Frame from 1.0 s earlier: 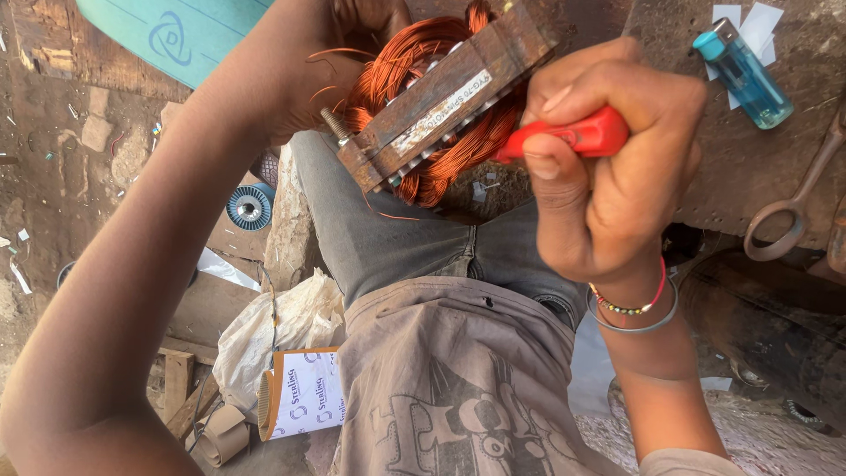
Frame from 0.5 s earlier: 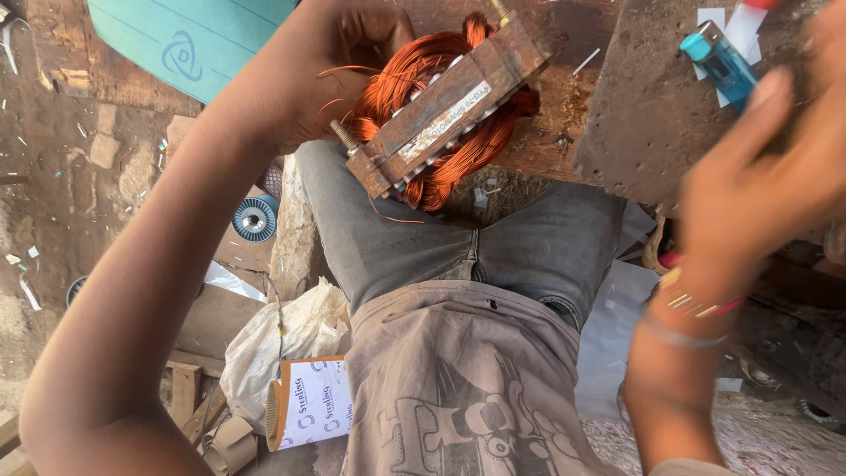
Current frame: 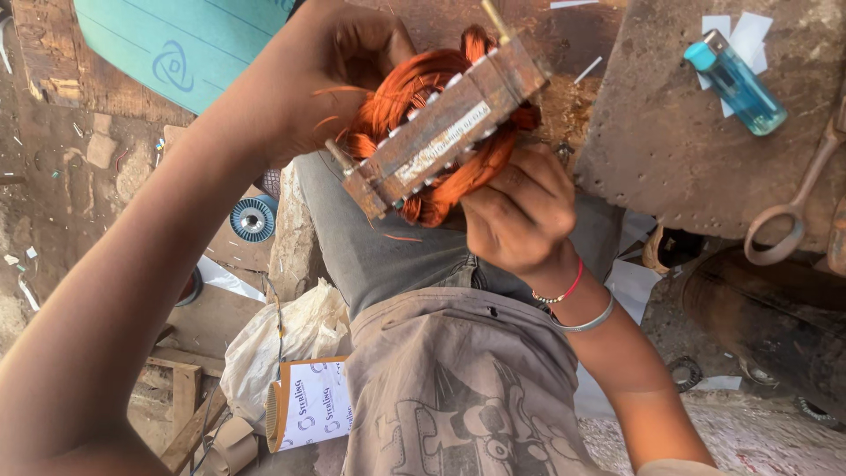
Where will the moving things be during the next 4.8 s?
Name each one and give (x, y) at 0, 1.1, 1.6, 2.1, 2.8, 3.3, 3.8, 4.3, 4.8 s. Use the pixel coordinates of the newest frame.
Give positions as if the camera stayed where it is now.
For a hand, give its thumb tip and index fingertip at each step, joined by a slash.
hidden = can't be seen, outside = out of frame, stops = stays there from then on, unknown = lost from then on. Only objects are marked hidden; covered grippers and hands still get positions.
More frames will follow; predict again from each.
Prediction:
motor stator with copper wire coils: (440, 130) (443, 117) (440, 110) (448, 112) (444, 113) (443, 119) (446, 123) (434, 115) (436, 111)
left hand: (406, 114)/(410, 97) (391, 121)/(435, 82) (379, 106)/(426, 70) (411, 111)/(445, 53) (397, 113)/(427, 79) (395, 112)/(440, 56) (407, 116)/(399, 95) (407, 106)/(418, 73) (359, 110)/(415, 69)
right hand: (468, 186)/(467, 183) (462, 156)/(479, 165) (463, 147)/(506, 168) (479, 155)/(518, 173) (511, 157)/(494, 154) (472, 151)/(470, 136) (480, 161)/(483, 160) (483, 164)/(494, 175) (484, 140)/(502, 157)

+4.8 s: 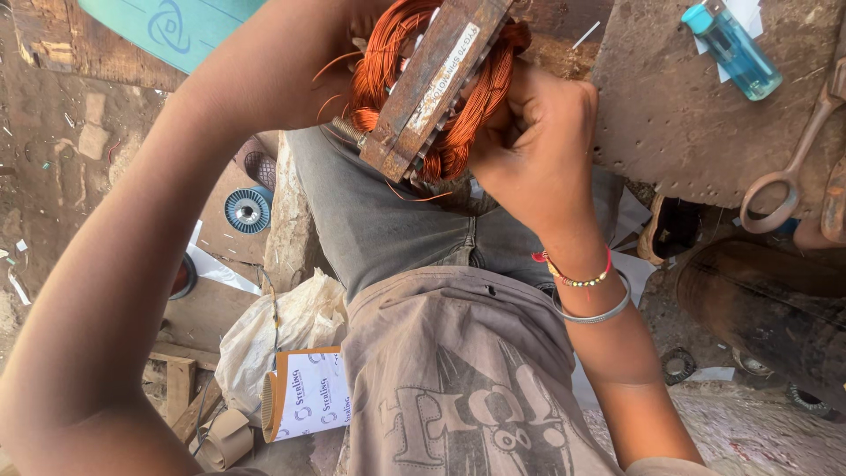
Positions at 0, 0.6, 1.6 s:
left hand: (355, 83)/(412, 40) (413, 85)/(440, 37) (423, 96)/(433, 61)
right hand: (481, 111)/(500, 127) (497, 123)/(488, 120) (489, 117)/(483, 120)

